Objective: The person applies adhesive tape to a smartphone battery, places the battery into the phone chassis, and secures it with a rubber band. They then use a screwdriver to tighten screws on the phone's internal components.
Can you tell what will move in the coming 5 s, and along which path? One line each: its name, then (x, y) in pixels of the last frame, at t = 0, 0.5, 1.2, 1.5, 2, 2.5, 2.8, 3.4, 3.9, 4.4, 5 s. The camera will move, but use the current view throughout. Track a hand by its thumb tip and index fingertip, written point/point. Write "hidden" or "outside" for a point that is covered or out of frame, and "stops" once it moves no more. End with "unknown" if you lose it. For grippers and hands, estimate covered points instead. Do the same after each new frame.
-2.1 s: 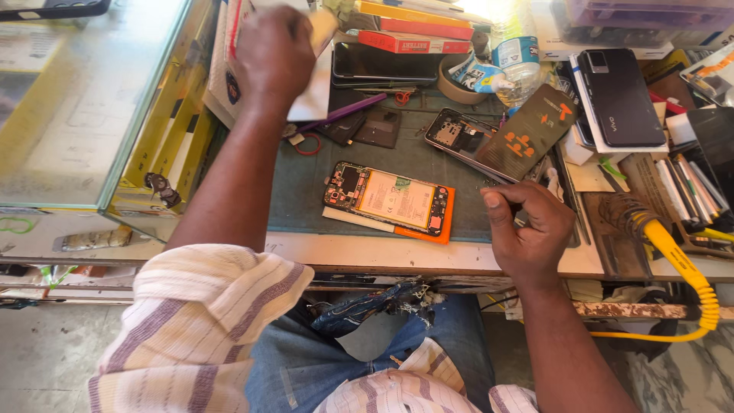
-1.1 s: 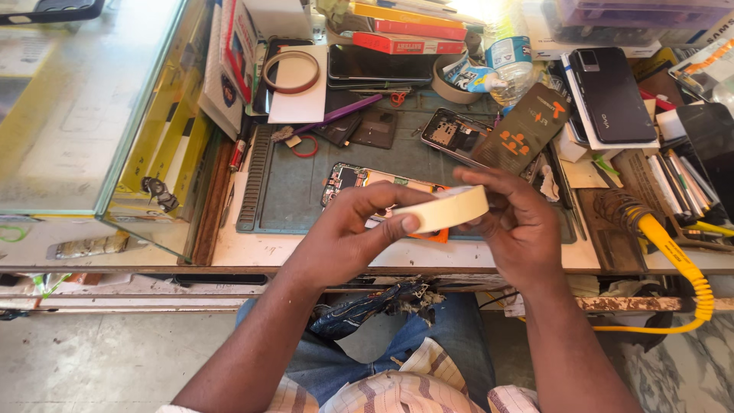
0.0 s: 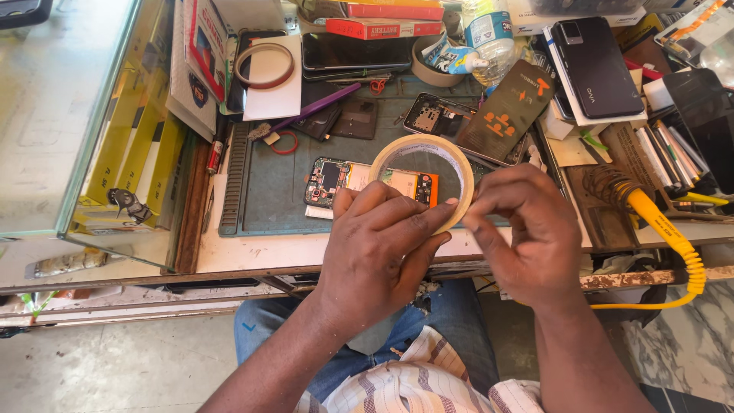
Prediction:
beige masking tape roll: (421, 184) (421, 180) (407, 118) (402, 131) (414, 153) (397, 167) (395, 185) (391, 200) (255, 16) (253, 67) (253, 67)
small piece of masking tape: hidden hidden hidden hidden hidden hidden hidden (423, 219) (443, 197) (432, 172) (414, 165)
left hand: (441, 241)/(452, 202) (441, 237)/(452, 198) (425, 185)/(445, 142) (419, 192)/(438, 151) (422, 216)/(435, 183) (410, 218)/(417, 187) (418, 213)/(402, 203) (402, 190)/(387, 199) (265, 31)/(258, 19) (349, 165)/(351, 131) (366, 237)/(381, 190)
right hand: (468, 220)/(478, 206) (468, 210)/(482, 198) (460, 156)/(477, 144) (459, 160)/(472, 142) (462, 187)/(476, 180) (442, 197)/(455, 173) (437, 210)/(447, 202) (424, 228)/(440, 225) (456, 200)/(454, 196) (444, 190)/(442, 178) (425, 175)/(423, 165)

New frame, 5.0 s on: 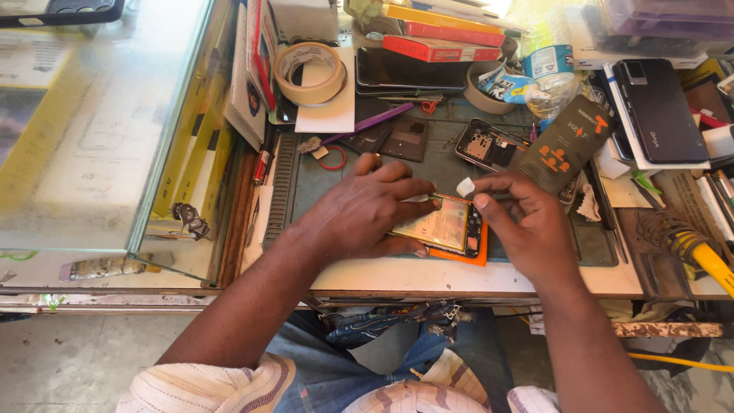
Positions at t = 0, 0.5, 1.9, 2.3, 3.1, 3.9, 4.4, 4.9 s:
small piece of masking tape: (466, 187) (441, 203) (432, 206) (432, 200) hidden hidden (445, 211) (466, 239)
opened smartphone with exposed battery: (422, 221) (422, 221) (422, 221) (422, 221) (422, 221) (419, 219) (422, 223) (440, 241)
left hand: (414, 256)/(432, 210) (413, 258)/(428, 209) (414, 259)/(420, 210) (414, 259)/(419, 213) (417, 257)/(426, 209) (400, 260)/(393, 154) (400, 255)/(395, 158) (400, 281)/(364, 159)
right hand: (477, 199)/(474, 188) (449, 198)/(451, 205) (437, 212)/(463, 176) (436, 204)/(443, 193) (436, 241)/(440, 199) (448, 272)/(450, 185) (447, 272)/(445, 196) (472, 307)/(459, 227)

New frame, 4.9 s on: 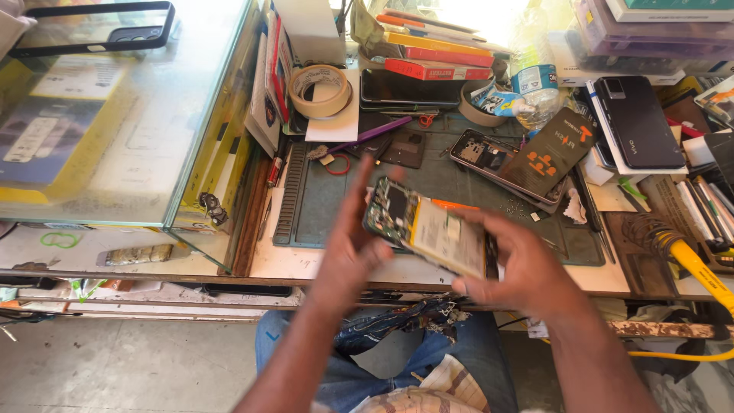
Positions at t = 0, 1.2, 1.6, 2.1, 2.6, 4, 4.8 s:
small piece of masking tape: (453, 227) (427, 315) hidden hidden hidden hidden hidden
opened smartphone with exposed battery: (431, 232) (408, 314) (423, 305) (453, 328) (436, 336) (450, 315) (451, 316)
left hand: (388, 254)/(363, 158) (383, 309)/(423, 260) (426, 310)/(425, 255) (478, 357)/(446, 273) (437, 361)/(462, 285) (476, 357)/(433, 270) (474, 357)/(422, 270)
right hand: (461, 291)/(451, 221) (455, 376)/(447, 323) (458, 410)/(476, 338) (490, 346)/(482, 326) (455, 335)/(453, 299) (479, 345)/(474, 307) (478, 346)/(476, 318)

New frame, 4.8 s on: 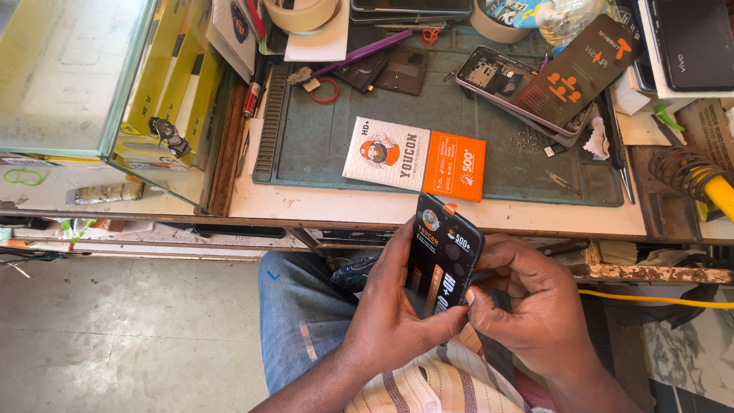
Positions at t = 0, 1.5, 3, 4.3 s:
opened smartphone with exposed battery: (442, 266) (442, 264) (441, 262) (473, 108)
left hand: (463, 310)/(413, 215) (461, 312)/(409, 216) (461, 309)/(412, 216) (507, 162)/(454, 50)
right hand: (470, 298)/(469, 269) (467, 296)/(470, 270) (467, 295)/(470, 269) (496, 191)/(487, 127)

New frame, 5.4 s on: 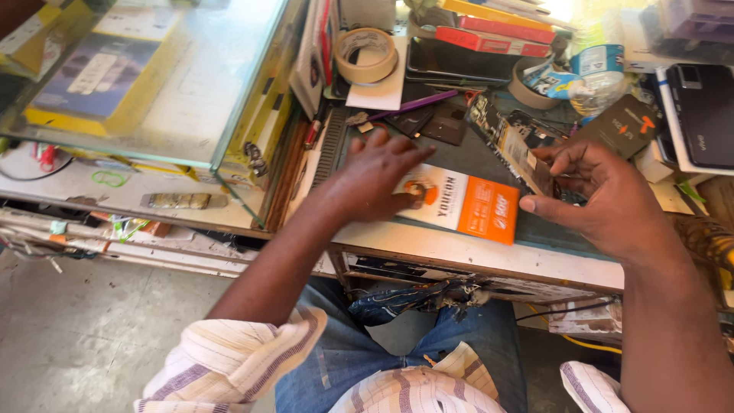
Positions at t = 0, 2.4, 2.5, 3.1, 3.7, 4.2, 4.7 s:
opened smartphone with exposed battery: (513, 149) (450, 186) stops
right hand: (530, 203)/(554, 172) (505, 192)/(514, 193) (506, 196)/(513, 196) (531, 188)/(537, 209) (535, 180)/(529, 168) (531, 183)/(533, 183) (519, 190)/(522, 182)

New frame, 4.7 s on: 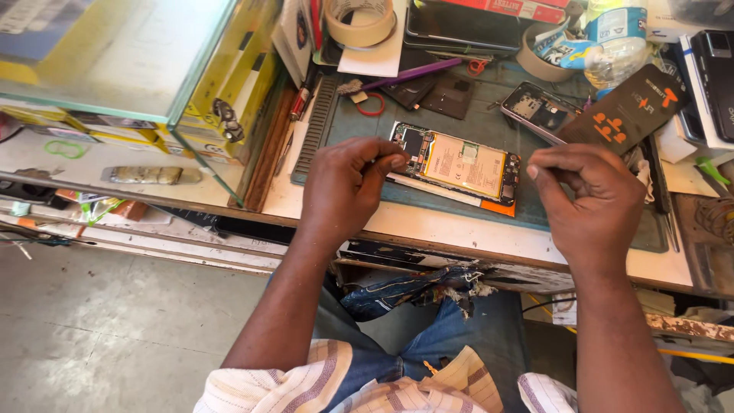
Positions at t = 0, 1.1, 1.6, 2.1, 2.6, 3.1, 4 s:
dark screen protector sheet with orange print: (622, 114) (622, 114) (622, 114) (615, 127) (616, 119) outside outside
grey phone back housing: (554, 119) (554, 119) (554, 119) (554, 119) (554, 119) (554, 119) (574, 126)
left hand: (401, 156)/(398, 151) (404, 152)/(399, 143) (399, 144)/(369, 168) (400, 142)/(386, 166) stops
right hand: (534, 167)/(539, 157) (525, 171)/(527, 162) (527, 172)/(530, 171) (654, 146)/(624, 101) (633, 131)/(609, 95) outside (579, 167)/(602, 108)

